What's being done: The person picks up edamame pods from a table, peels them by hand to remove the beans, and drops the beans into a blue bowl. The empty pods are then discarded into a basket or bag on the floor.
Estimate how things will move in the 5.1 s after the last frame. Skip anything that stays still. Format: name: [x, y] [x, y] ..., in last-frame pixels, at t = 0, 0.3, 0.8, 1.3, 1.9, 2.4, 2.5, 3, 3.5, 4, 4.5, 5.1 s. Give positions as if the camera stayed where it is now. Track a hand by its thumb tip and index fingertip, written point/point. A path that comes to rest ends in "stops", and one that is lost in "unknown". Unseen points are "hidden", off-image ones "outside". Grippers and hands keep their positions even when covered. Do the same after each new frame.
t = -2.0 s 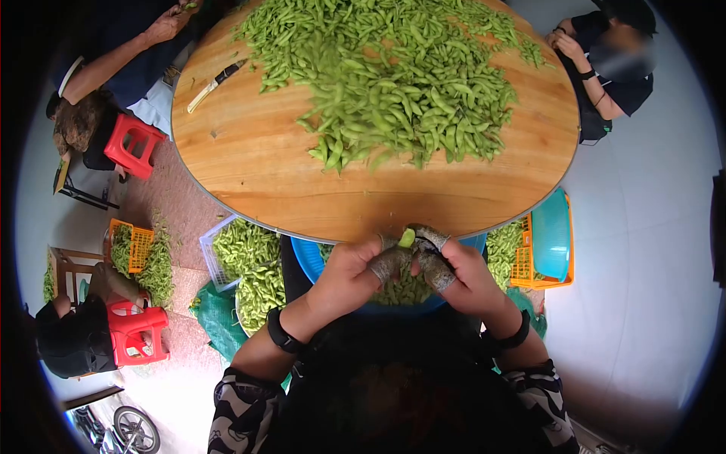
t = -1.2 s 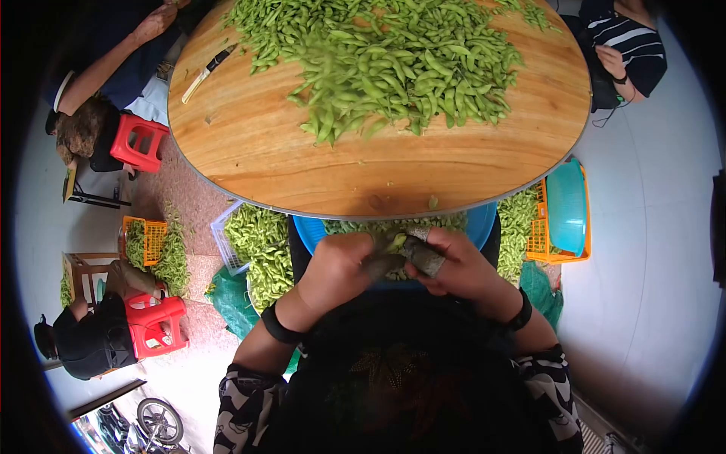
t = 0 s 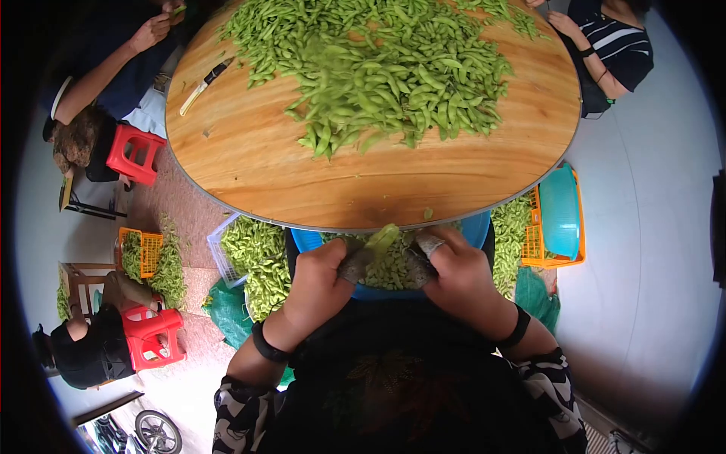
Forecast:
green edamame pod: [382, 238] [395, 252] [400, 261] hidden hidden hidden hidden hidden hidden hidden hidden hidden
green edamame pod: hidden hidden hidden hidden [410, 139] [410, 188] [409, 191] [404, 216] [409, 210] [411, 232] [389, 233] [399, 211]
left hand: [361, 261]/[360, 256] [392, 284]/[394, 275] [387, 278]/[391, 271] [215, 240]/[210, 235] [371, 168]/[369, 149] [396, 214]/[405, 205] [395, 215]/[404, 206] [387, 228]/[393, 224] [402, 236]/[402, 228] [389, 262]/[404, 245] [395, 251]/[401, 239] [383, 222]/[387, 211]
right hand: [415, 266]/[416, 240] [404, 268]/[401, 257] [413, 270]/[419, 254] [408, 256]/[409, 234] [430, 152]/[431, 131] [428, 230]/[414, 203] [427, 227]/[412, 208] [432, 226]/[407, 218] [434, 237]/[415, 215] [426, 232]/[425, 202] [405, 238]/[407, 225] [414, 231]/[414, 202]

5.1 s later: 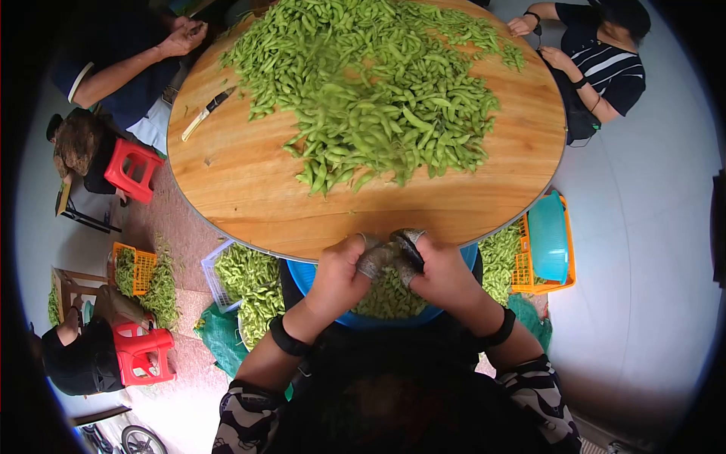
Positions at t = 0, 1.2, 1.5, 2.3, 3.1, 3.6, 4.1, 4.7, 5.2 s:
green edamame pod: hidden [376, 236] [383, 257] [379, 252] [383, 262] [348, 250] hidden hidden hidden
green edamame pod: hidden hidden hidden hidden hidden hidden hidden [381, 234] [389, 263]
left hand: [375, 256]/[378, 246] [378, 264]/[377, 251] [377, 279]/[382, 271] [369, 264]/[373, 256] [372, 274]/[377, 273] [341, 268]/[341, 256] [239, 271]/[214, 247] [378, 262]/[383, 248] [384, 281]/[386, 271]
right hand: [403, 265]/[403, 237] [390, 258]/[392, 234] [392, 250]/[389, 237] [397, 273]/[381, 250] [411, 291]/[393, 270] [394, 281]/[401, 264] [423, 144]/[427, 127] [412, 259]/[396, 237] [407, 278]/[386, 264]

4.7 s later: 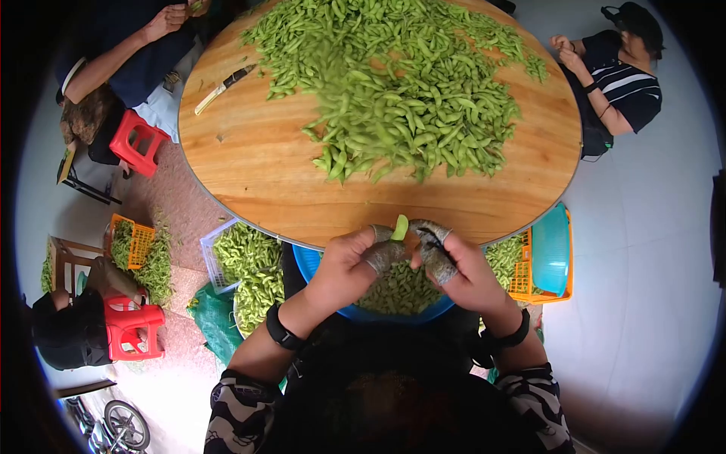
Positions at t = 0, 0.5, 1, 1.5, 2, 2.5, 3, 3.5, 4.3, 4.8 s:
green edamame pod: [399, 228] [404, 258] [407, 256] [405, 268] [399, 273] [277, 237] hidden hidden hidden hidden
green edamame pod: hidden hidden hidden hidden hidden hidden [402, 197] [396, 234] [400, 250] [401, 251]
left hand: [394, 256]/[400, 243] [398, 276]/[401, 267] [403, 283]/[391, 268] [380, 295]/[387, 288] [398, 295]/[400, 291] [263, 256]/[268, 260] [333, 240]/[336, 227] [387, 255]/[400, 247] [394, 268]/[395, 260] [394, 276]/[396, 277]
right hand: [429, 257]/[416, 233] [421, 275]/[401, 259] [423, 278]/[411, 259] [416, 277]/[421, 251] [403, 280]/[401, 279] [419, 228]/[433, 222] [426, 202]/[424, 180] [417, 260]/[404, 242] [419, 267]/[400, 253] [418, 277]/[419, 242]

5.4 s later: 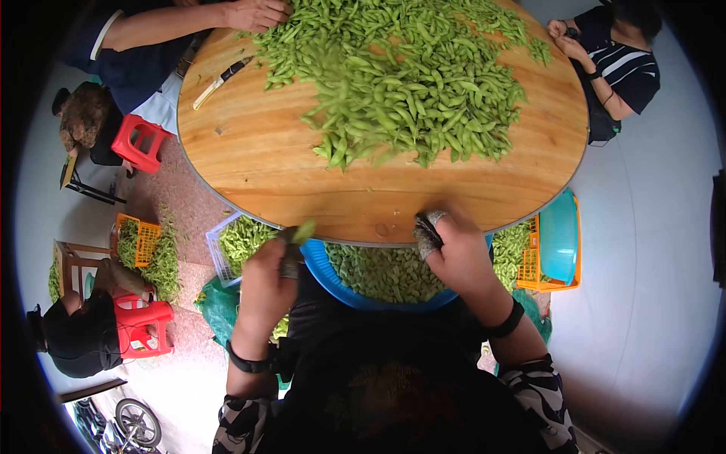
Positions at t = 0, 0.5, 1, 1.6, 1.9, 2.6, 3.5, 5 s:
green edamame pod: hidden [394, 138] [408, 216] [408, 234] [400, 239] [403, 246] hidden hidden
green edamame pod: hidden hidden hidden hidden hidden hidden [402, 206] [399, 255]
left hand: [286, 254]/[296, 228] [250, 242]/[245, 223] [386, 223]/[392, 212] [391, 242]/[393, 234] [398, 253]/[393, 251] [387, 267]/[392, 256] [384, 230]/[389, 209] [403, 268]/[389, 267]
right hand: [425, 243]/[428, 218] [396, 135]/[403, 118] [417, 226]/[415, 207] [424, 253]/[403, 229] [415, 255]/[398, 234] [418, 248]/[418, 227] [416, 218]/[418, 200] [416, 274]/[401, 253]

